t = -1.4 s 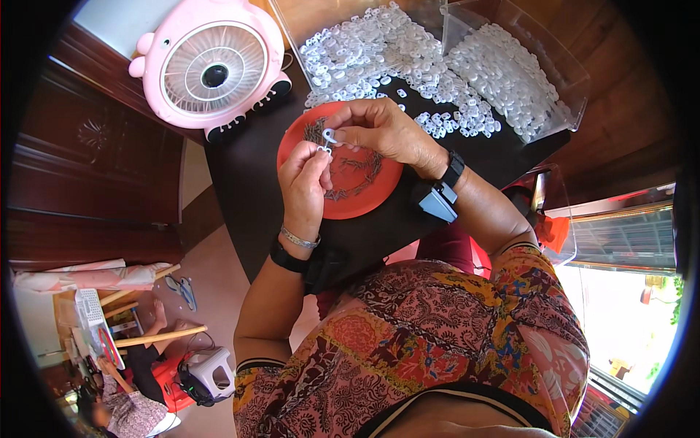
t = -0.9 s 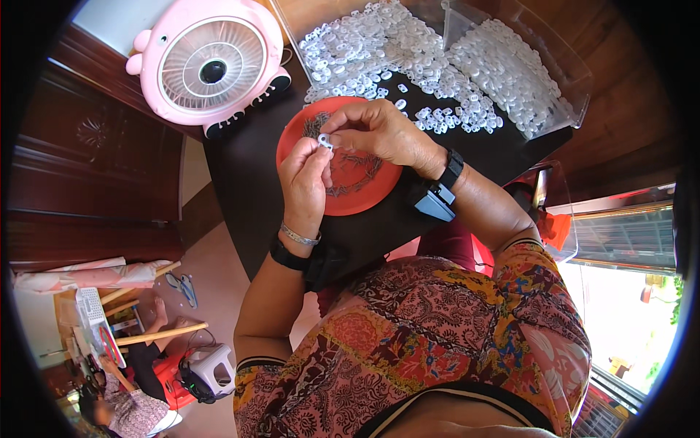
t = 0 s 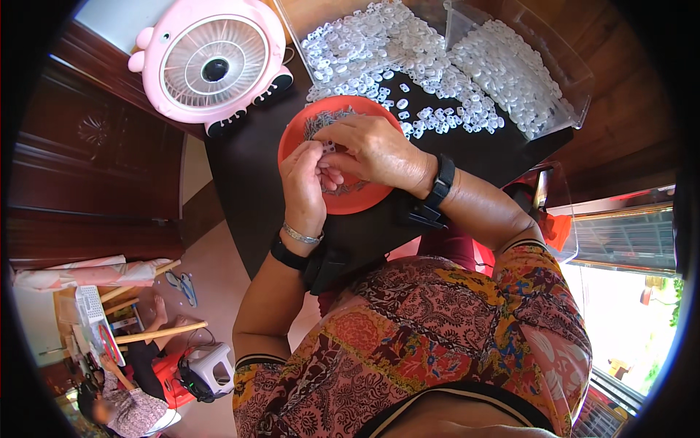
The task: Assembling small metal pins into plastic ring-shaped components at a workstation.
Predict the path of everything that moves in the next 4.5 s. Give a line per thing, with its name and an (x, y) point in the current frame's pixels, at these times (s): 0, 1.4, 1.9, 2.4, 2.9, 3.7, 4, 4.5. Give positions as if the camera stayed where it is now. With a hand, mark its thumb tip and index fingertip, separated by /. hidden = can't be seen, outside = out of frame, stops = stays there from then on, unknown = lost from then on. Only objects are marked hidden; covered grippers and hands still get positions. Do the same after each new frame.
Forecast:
right hand: (332, 162)/(323, 139) (494, 31)/(498, 23) (408, 85)/(408, 81) (407, 83)/(409, 79) (400, 89)/(401, 83) (327, 134)/(325, 132) (328, 129)/(329, 130) (332, 137)/(333, 135)

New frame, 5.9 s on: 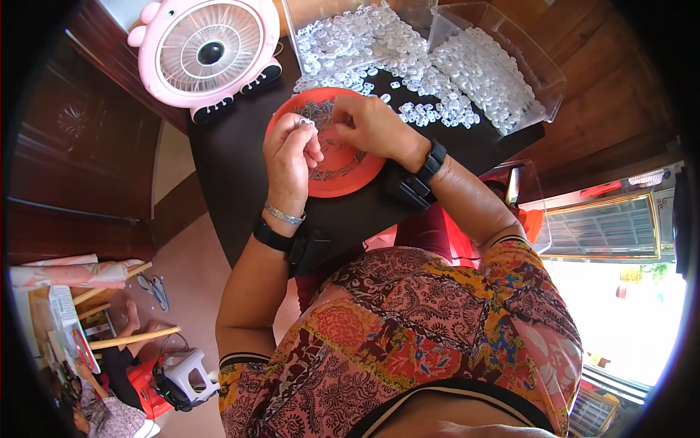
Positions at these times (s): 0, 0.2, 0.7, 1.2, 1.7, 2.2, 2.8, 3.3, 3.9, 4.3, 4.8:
white plastic two-hole base piece: (307, 123) (302, 120) (303, 119) (324, 128) (327, 131) (327, 132) (332, 138) (328, 134) (324, 130) stops
left hand: (305, 124)/(313, 132) (304, 122)/(310, 131) (302, 121)/(309, 129) (324, 129)/(329, 139) (326, 133)/(333, 145) (327, 133)/(331, 147) (333, 139)/(333, 153) (334, 142)/(334, 155) (324, 131)/(327, 145) (324, 133)/(328, 146) (317, 128)/(329, 135)
right hand: (339, 128)/(340, 122) (347, 122)/(345, 117) (334, 152)/(336, 151) (336, 116)/(333, 112) (332, 119)/(331, 128) (334, 123)/(336, 131) (336, 129)/(343, 133) (338, 134)/(341, 135) (387, 88)/(386, 84) (385, 95)/(384, 91) (326, 113)/(323, 113)

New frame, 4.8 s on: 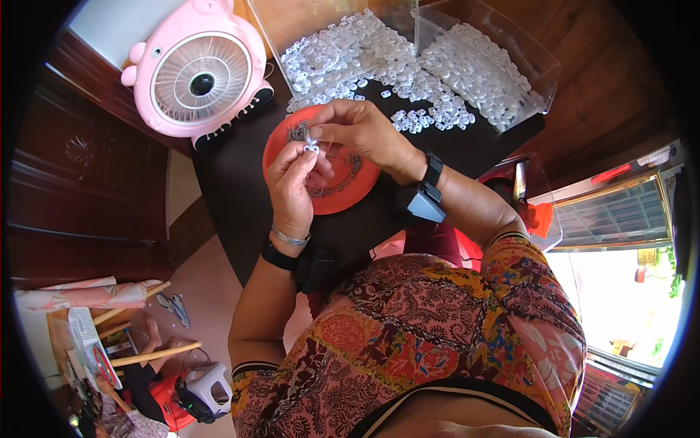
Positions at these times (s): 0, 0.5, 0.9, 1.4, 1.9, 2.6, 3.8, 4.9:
white plastic oval cap piece: (311, 138) (320, 132) (319, 138) (315, 146) (317, 149) (320, 155) hidden hidden
right hand: (315, 133)/(312, 134) (329, 129)/(323, 126) (327, 134)/(321, 131) (324, 147)/(319, 142) (325, 161)/(316, 146) (320, 172)/(313, 150) (435, 45)/(442, 22) (355, 113)/(355, 111)

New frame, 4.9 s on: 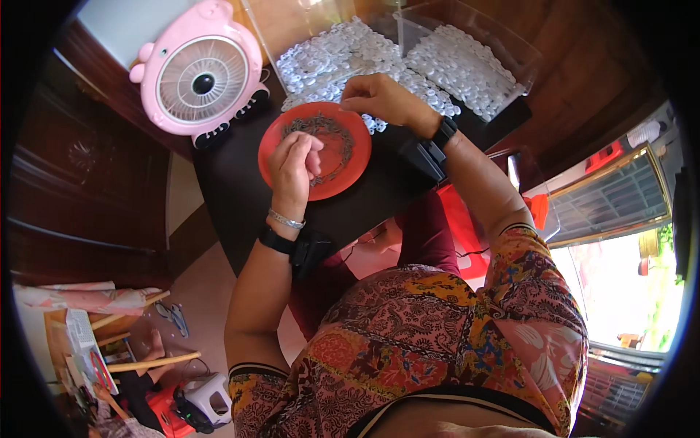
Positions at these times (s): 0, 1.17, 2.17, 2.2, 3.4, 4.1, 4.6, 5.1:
white plastic two-hole base piece: hidden (276, 133) (300, 135) (300, 135) (299, 137) hidden hidden (295, 138)
left hand: (304, 135)/(319, 147) (272, 134)/(282, 139) (298, 137)/(309, 144) (298, 137)/(309, 144) (301, 139)/(305, 148) (302, 140)/(306, 152) (306, 143)/(314, 151) (290, 138)/(300, 148)
right hand: (345, 107)/(346, 106) (329, 158)/(324, 155) (302, 117)/(302, 122) (302, 118)/(301, 124) (300, 124)/(302, 130) (301, 133)/(309, 135) (305, 137)/(307, 138) (345, 88)/(347, 88)

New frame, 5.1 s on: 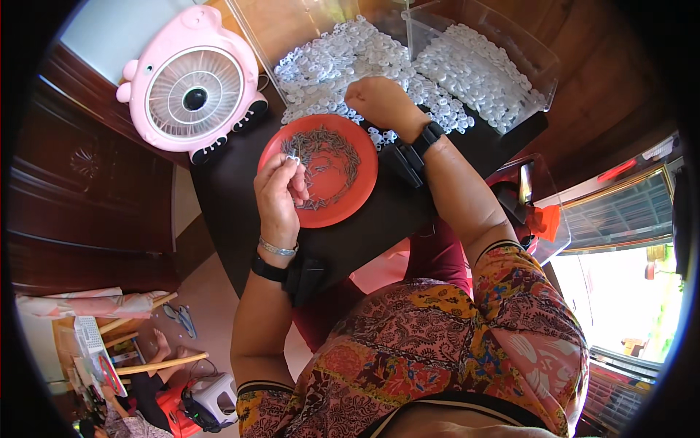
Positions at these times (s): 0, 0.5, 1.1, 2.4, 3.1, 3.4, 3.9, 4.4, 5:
right hand: (349, 97)/(350, 97) (347, 107)/(346, 105) (331, 112)/(328, 106) (309, 148)/(301, 146) (305, 155)/(300, 152) (307, 169)/(295, 152) (306, 177)/(293, 157) (304, 176)/(298, 162) (318, 118)/(317, 103)

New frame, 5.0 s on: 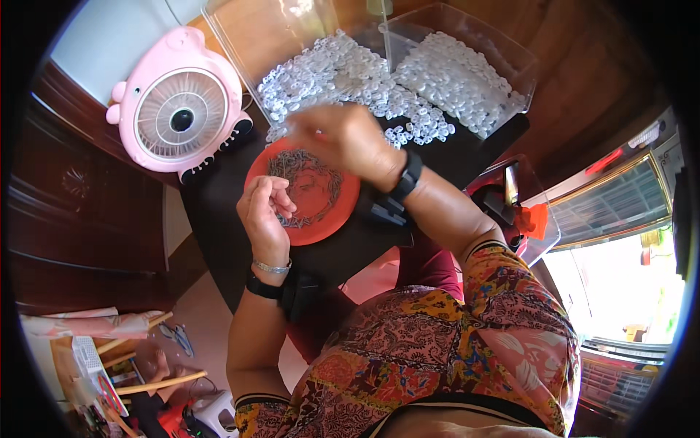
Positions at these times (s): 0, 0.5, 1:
right hand: (300, 135)/(298, 120) (387, 75)/(387, 68) (362, 124)/(366, 121)

